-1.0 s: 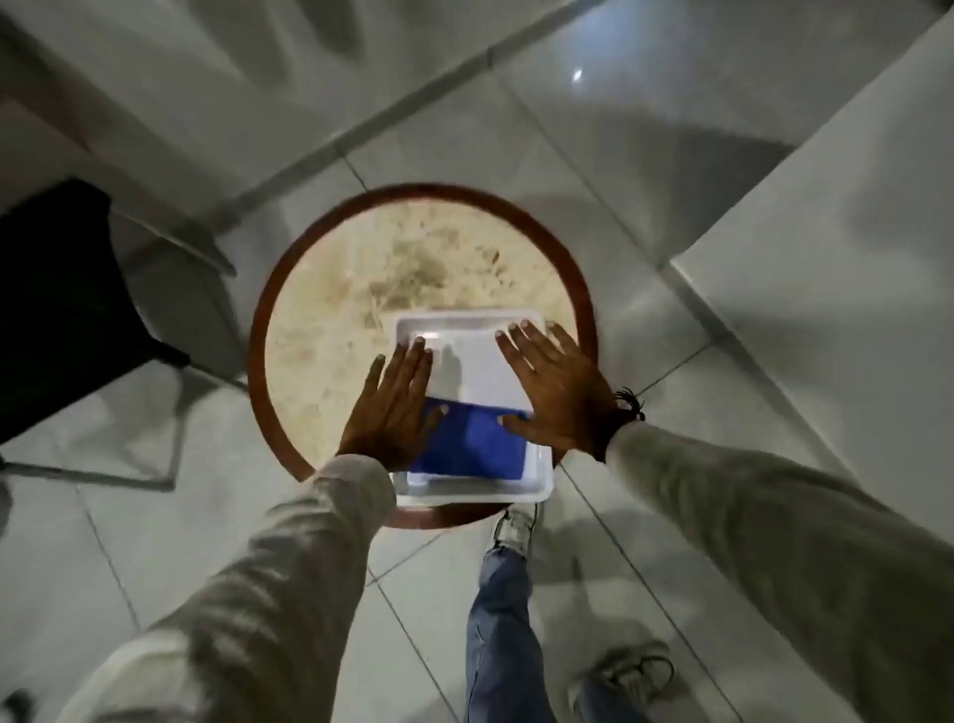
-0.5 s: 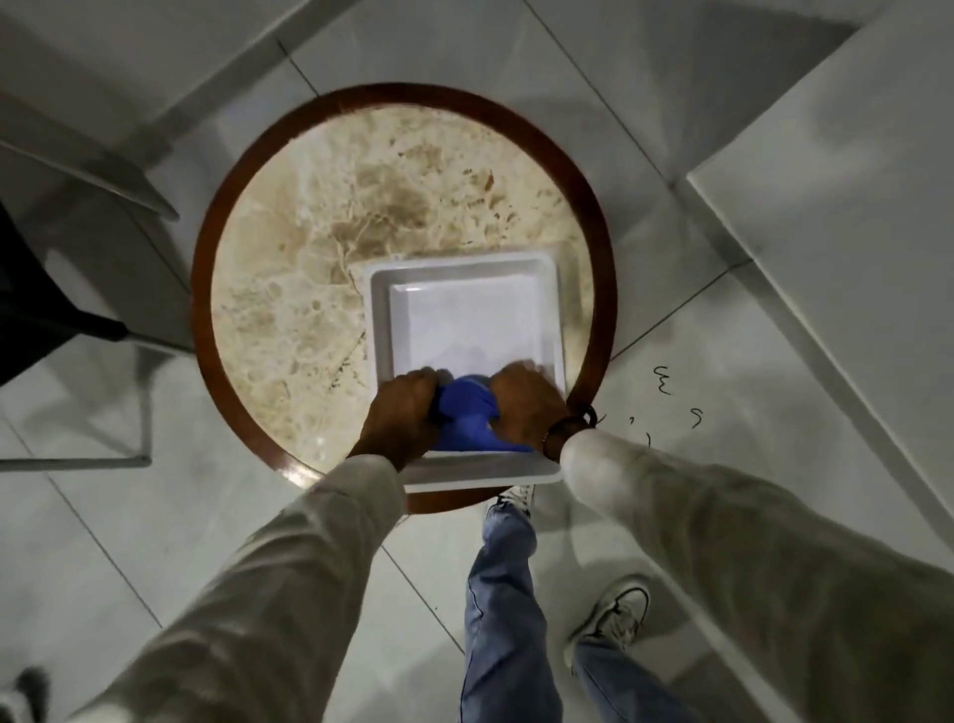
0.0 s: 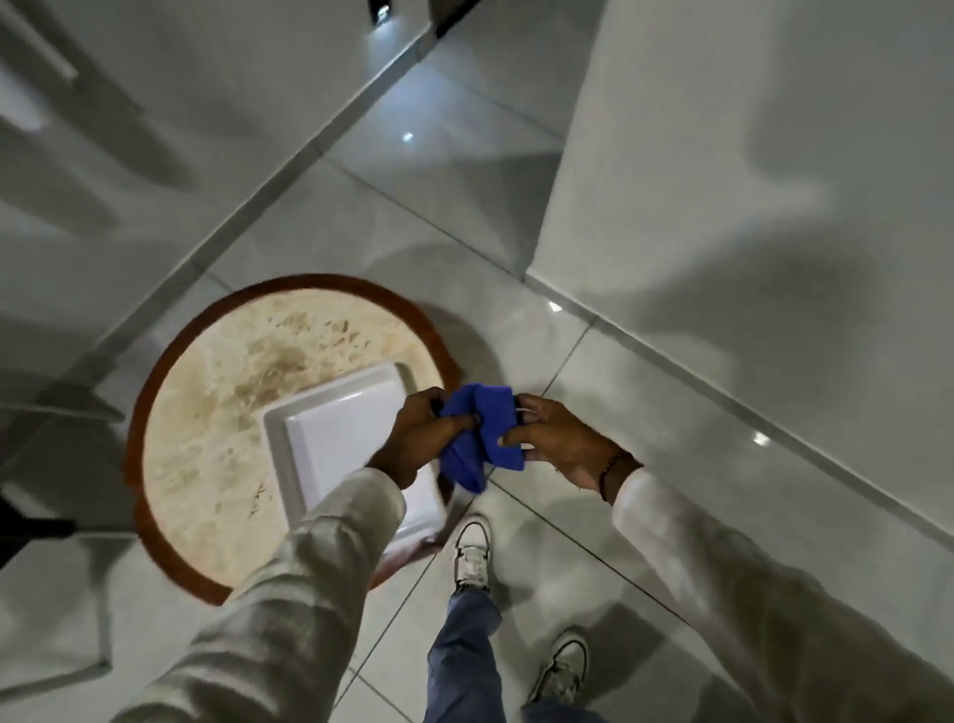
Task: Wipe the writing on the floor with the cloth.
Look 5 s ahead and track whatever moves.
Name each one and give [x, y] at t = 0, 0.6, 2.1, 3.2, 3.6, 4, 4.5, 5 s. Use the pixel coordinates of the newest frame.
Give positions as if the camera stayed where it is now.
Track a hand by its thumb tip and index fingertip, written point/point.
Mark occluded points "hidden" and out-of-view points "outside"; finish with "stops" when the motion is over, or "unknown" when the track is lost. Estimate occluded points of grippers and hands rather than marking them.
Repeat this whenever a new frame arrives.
blue cloth: [480, 432] [629, 495] [594, 465] [588, 455] [581, 453] [568, 443] [582, 512] [624, 530]
left hand: [471, 423]/[461, 417] [559, 483]/[547, 455] [529, 483]/[521, 461] [529, 484]/[520, 462] [529, 484]/[519, 462] [530, 483]/[521, 461] [564, 532]/[566, 504] [603, 579]/[613, 535]
right hand: [503, 446]/[495, 412] [629, 497]/[628, 486] [573, 473]/[586, 451] [573, 469]/[581, 444] [570, 471]/[573, 445] [560, 459]/[559, 437] [590, 512]/[584, 499] [641, 540]/[626, 523]

